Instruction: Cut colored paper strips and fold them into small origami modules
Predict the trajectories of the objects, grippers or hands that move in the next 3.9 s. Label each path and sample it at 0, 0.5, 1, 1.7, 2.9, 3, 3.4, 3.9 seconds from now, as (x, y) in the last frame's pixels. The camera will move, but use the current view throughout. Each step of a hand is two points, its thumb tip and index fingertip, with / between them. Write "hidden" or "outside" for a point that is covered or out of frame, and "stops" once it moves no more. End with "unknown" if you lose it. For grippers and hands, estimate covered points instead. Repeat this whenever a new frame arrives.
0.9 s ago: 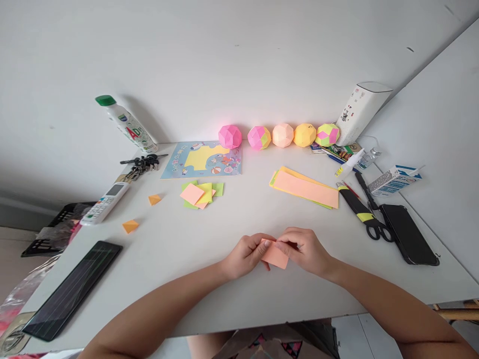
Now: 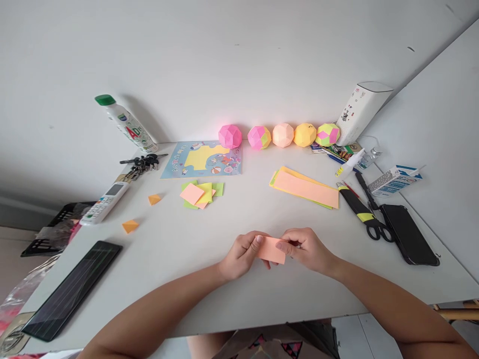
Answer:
folded peach paper strip: (272, 250) (271, 251) (271, 251) (273, 254) (272, 244) (272, 244) (268, 236) (271, 240)
left hand: (264, 236)/(278, 246) (262, 237)/(272, 247) (262, 239)/(273, 246) (275, 258)/(272, 263) (275, 253)/(267, 271) (274, 252)/(266, 272) (272, 245)/(263, 266) (274, 249)/(276, 260)
right hand: (278, 245)/(282, 258) (277, 247)/(286, 257) (278, 245)/(284, 258) (282, 245)/(302, 259) (278, 257)/(268, 258) (280, 256)/(272, 257) (287, 238)/(288, 238) (284, 235)/(281, 242)

